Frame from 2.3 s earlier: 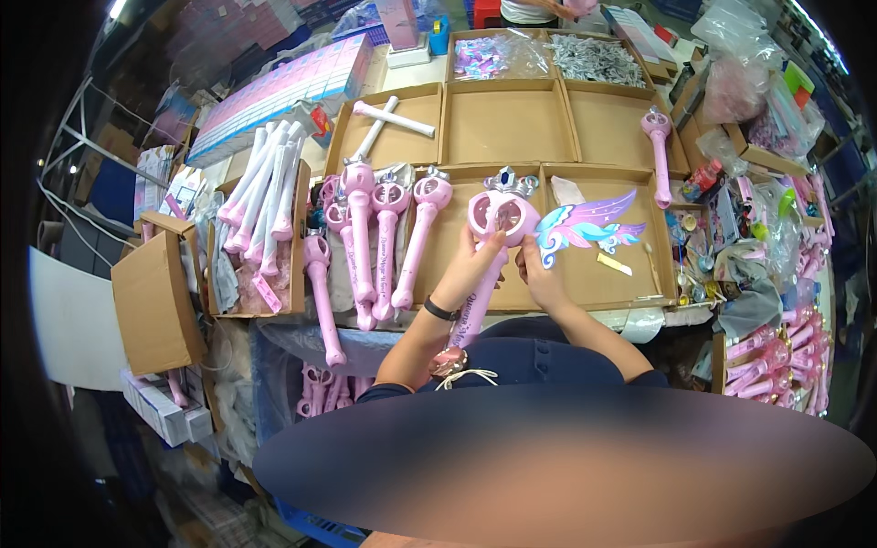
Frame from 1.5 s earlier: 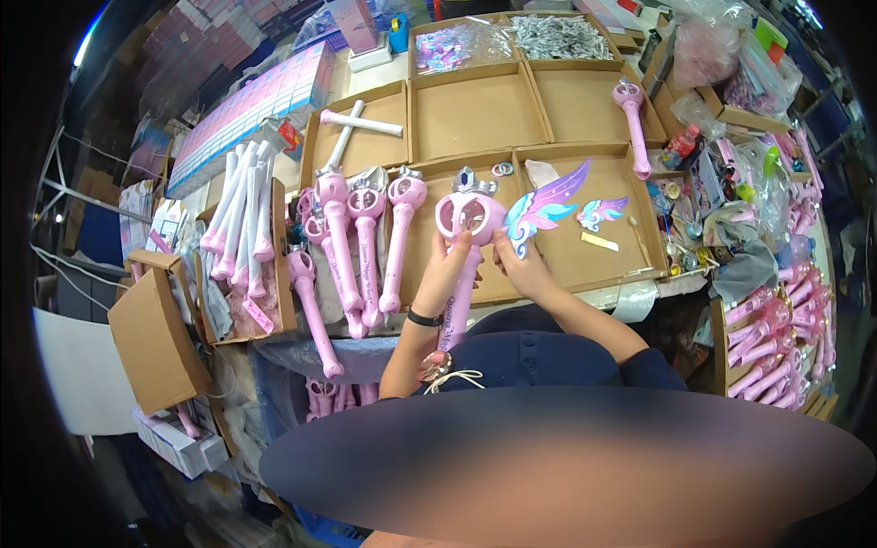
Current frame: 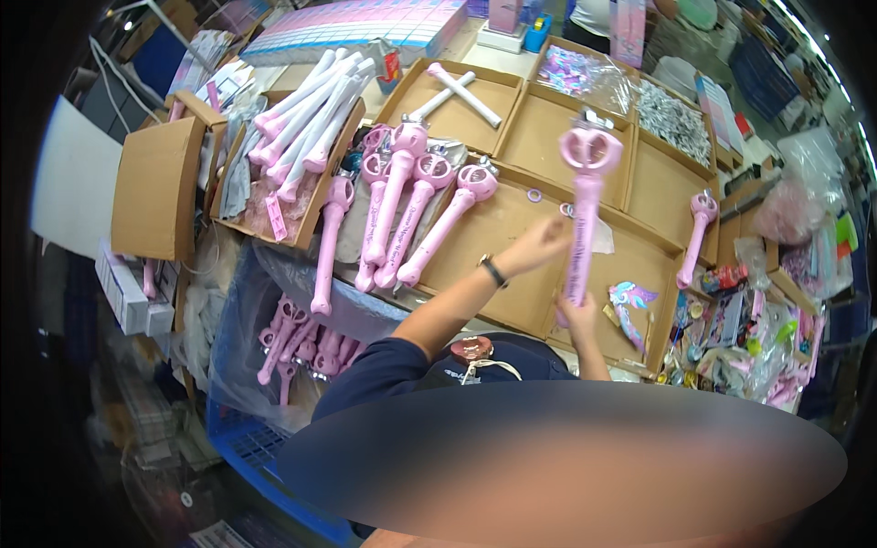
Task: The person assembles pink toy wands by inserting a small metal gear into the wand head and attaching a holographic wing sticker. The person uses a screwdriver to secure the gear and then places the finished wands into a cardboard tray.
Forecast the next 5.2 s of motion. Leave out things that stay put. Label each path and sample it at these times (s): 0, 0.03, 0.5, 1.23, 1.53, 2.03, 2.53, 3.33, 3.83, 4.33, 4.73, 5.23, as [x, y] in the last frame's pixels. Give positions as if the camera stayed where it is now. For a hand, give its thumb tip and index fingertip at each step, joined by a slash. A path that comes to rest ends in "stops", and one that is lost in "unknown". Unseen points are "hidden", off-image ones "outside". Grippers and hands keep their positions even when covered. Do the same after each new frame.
pink toy wand with silver crown: [585, 212] [594, 213] [651, 197] [644, 201] stops
pink toy wand with silver crown: [447, 222] [447, 222] [447, 222] [460, 223] [466, 209] [489, 234] [488, 247] [492, 263] [497, 273] [497, 276] [493, 273] [500, 276]
small screwdriver: hidden hidden hidden [562, 304] [573, 307] [594, 305] [582, 284] [566, 276] [568, 287] [568, 291] [565, 294] [565, 300]
left hand: [571, 241]/[567, 218] [559, 259]/[556, 238] [462, 288]/[454, 273] [465, 236]/[456, 229] [469, 224]/[467, 211] [497, 241]/[503, 217] [469, 194]/[517, 220] [507, 230]/[516, 234] [515, 249]/[520, 242] [517, 250]/[523, 247] [502, 237]/[514, 252] [510, 243]/[521, 258]
right hand: [559, 292]/[566, 288] [570, 285]/[576, 284] [626, 243]/[648, 237] [558, 318]/[565, 320] [567, 312]/[571, 312] [597, 324]/[596, 320] [592, 316]/[600, 302] [581, 300]/[587, 288] [585, 293]/[579, 297] [576, 294]/[567, 304] [570, 309]/[576, 303] [571, 311]/[577, 306]

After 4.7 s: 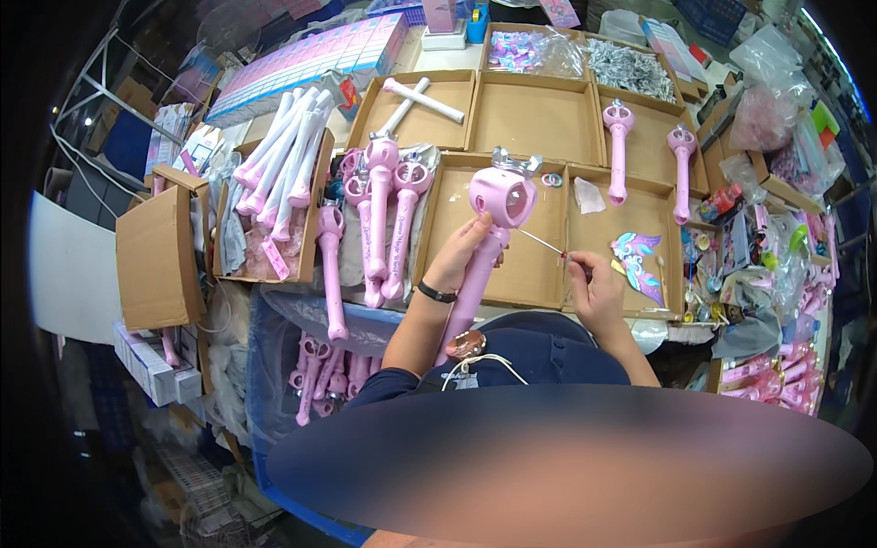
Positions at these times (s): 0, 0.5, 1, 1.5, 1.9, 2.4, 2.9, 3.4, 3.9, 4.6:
pink toy wand with silver crown: [486, 252] [494, 254] [494, 255] [496, 262] [490, 263] [455, 217] [435, 218] [500, 238] [507, 243] [486, 225]
small screwdriver: [560, 253] [562, 259] [563, 257] [562, 263] [559, 269] [563, 255] [550, 262] [567, 148] [571, 158] [566, 238]
left hand: [486, 217]/[503, 229] [495, 220]/[511, 232] [506, 232]/[511, 228] [517, 251]/[508, 232] [506, 273]/[492, 236] [465, 233]/[466, 196] [385, 193]/[456, 171] [482, 189]/[540, 214] [489, 196]/[546, 229] [465, 185]/[506, 191]
right hand: [570, 267]/[574, 259] [571, 268]/[576, 262] [571, 262]/[570, 256] [569, 265]/[566, 271] [570, 274]/[565, 263] [572, 276]/[565, 260] [563, 277]/[555, 265] [543, 212]/[566, 172] [545, 210]/[567, 175] [572, 257]/[578, 242]

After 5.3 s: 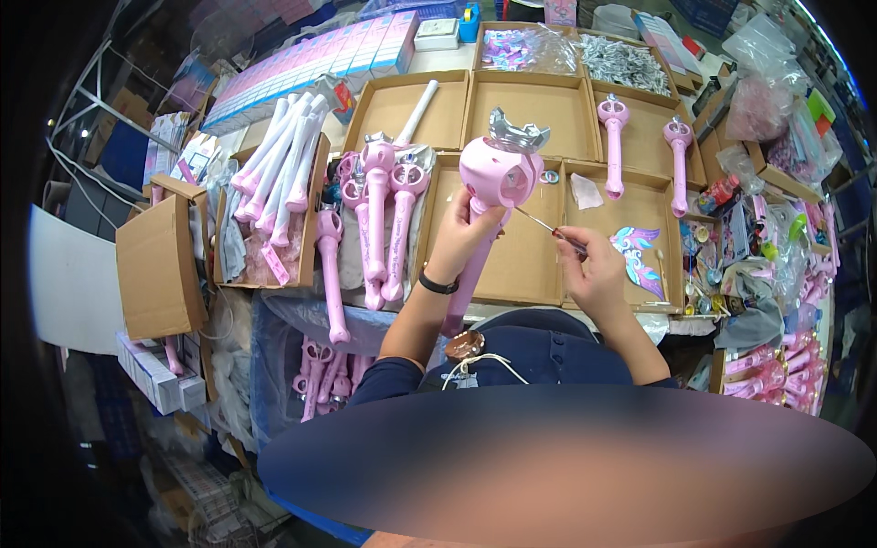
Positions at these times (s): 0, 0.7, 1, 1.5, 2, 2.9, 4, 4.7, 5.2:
pink toy wand with silver crown: [482, 226] [493, 239] [497, 245] [502, 251] [462, 210] [501, 193] [478, 207] [496, 198] [521, 238]
small screwdriver: [554, 232] [561, 251] [564, 255] [561, 264] [562, 263] [564, 261] [567, 260] [590, 245] [608, 233]
left hand: [500, 208]/[493, 190] [510, 253]/[468, 202] [504, 249]/[474, 204] [512, 261]/[480, 212] [412, 219]/[460, 169] [511, 202]/[497, 170] [410, 193]/[470, 147] [465, 167]/[433, 148] [508, 270]/[484, 174]
right hand: [561, 244]/[567, 233] [571, 254]/[569, 255] [573, 254]/[569, 262] [566, 265]/[561, 274] [532, 285]/[557, 265] [519, 292]/[551, 273] [527, 304]/[551, 280] [541, 289]/[556, 264] [545, 276]/[574, 244]

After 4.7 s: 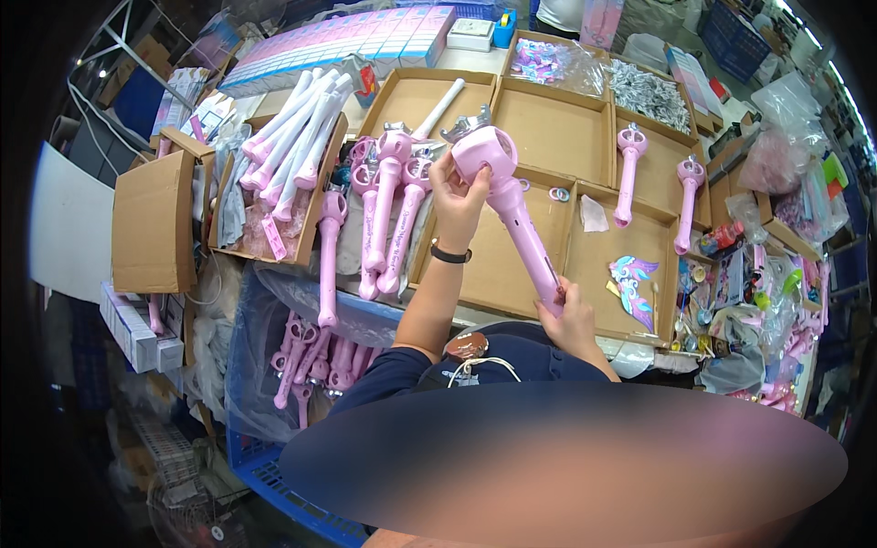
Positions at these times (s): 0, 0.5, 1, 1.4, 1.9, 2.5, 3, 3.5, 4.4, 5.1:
pink toy wand with silver crown: [510, 208] [530, 252] [543, 299] [549, 301] [551, 308] [555, 285] [528, 221] [494, 222] [524, 253] [523, 257]
holographic wing piece: [632, 293] [632, 293] [632, 293] [632, 293] [632, 293] [632, 293] [632, 293] [635, 285] [633, 259] [632, 253]
small screwdriver: [594, 269] [614, 260] [613, 271] [620, 283] [622, 317] [642, 274] [573, 290] [573, 290] hidden hidden
left hand: [486, 173]/[456, 148] [514, 282]/[505, 183] [529, 326]/[545, 245] [542, 328]/[554, 250] [535, 340]/[556, 276] [539, 313]/[537, 240] [548, 242]/[540, 229] [487, 210]/[517, 204] [523, 221]/[545, 243] [532, 235]/[538, 244]
right hand: [539, 305]/[558, 282] [547, 292]/[580, 266] [543, 322]/[579, 287] [549, 327]/[588, 294] [552, 341]/[590, 314] [589, 288]/[608, 279] [566, 292]/[581, 282] [617, 282]/[625, 277] [579, 260]/[561, 273] [575, 248]/[562, 270]

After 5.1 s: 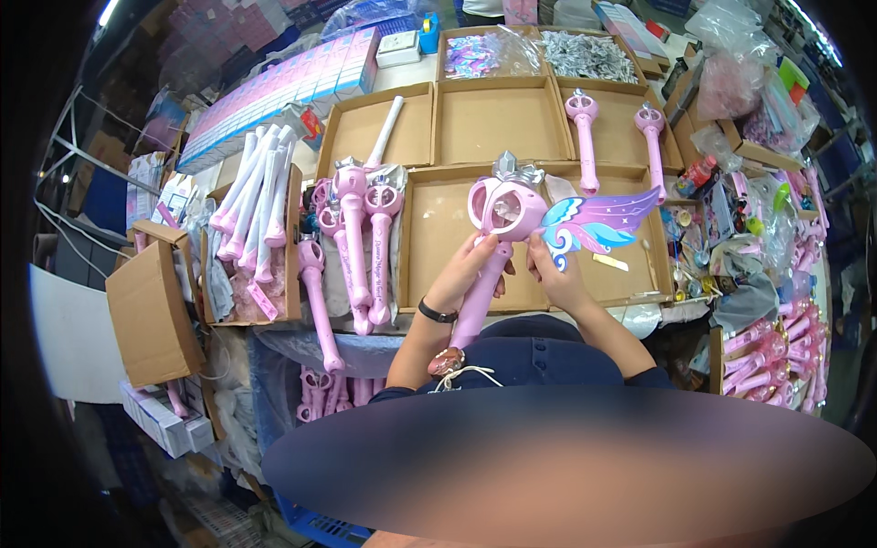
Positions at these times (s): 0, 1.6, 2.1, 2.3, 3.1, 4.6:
pink toy wand with silver crown: [492, 258] [484, 249] [494, 259] [498, 261] [495, 259] [489, 202]
holographic wing piece: [593, 226] [598, 233] [600, 234] [603, 237] [595, 225] [615, 248]
left hand: [493, 235]/[504, 240] [474, 233]/[475, 222] [498, 244]/[507, 240] [512, 251]/[506, 236] [506, 251]/[504, 239] [509, 216]/[483, 183]
right hand: [539, 235]/[533, 260] [549, 239]/[531, 251] [540, 242]/[529, 257] [541, 239]/[528, 260] [537, 239]/[525, 263] [524, 297]/[534, 277]

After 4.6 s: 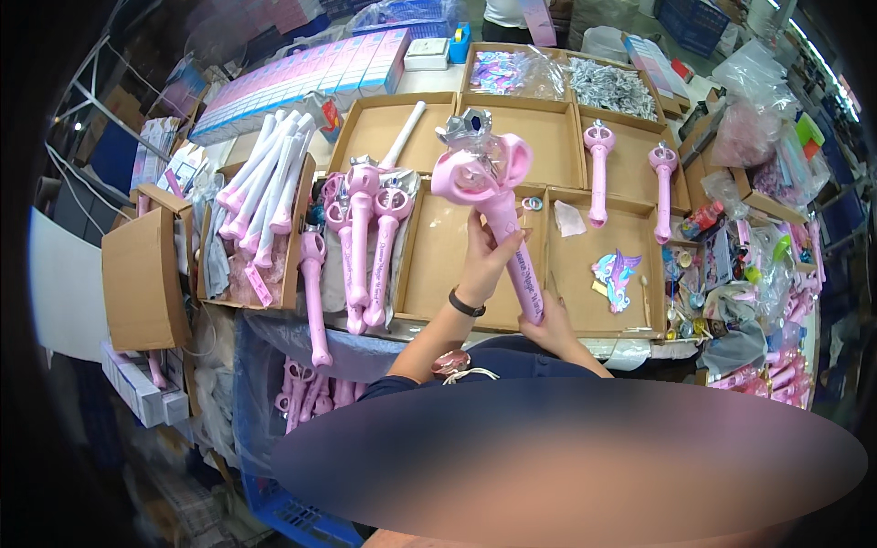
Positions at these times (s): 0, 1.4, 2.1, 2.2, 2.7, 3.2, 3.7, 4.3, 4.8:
pink toy wand with silver crown: [503, 222] [623, 175] stops
pink toy wand with silver crown: [360, 225] [362, 227] [451, 256] [453, 247] [449, 253] [451, 251] [457, 259] [463, 277] [464, 282]
small screwdriver: [554, 285] hidden [572, 294] [579, 295] [572, 279] [560, 273] [521, 277] [537, 277] [538, 283]
left hand: [520, 238]/[498, 201] [371, 244]/[352, 230] [456, 256]/[466, 243] [455, 252]/[470, 243] [447, 256]/[463, 235] [423, 214]/[461, 198] [441, 228]/[471, 225] [469, 261]/[463, 239] [475, 268]/[463, 251]
right hand: [521, 318]/[533, 300] [602, 270]/[610, 262] [569, 308]/[576, 307] [578, 306]/[581, 300] [578, 297]/[576, 280] [567, 298]/[565, 283] [531, 292]/[528, 282] [545, 286]/[550, 281] [542, 289]/[544, 291]

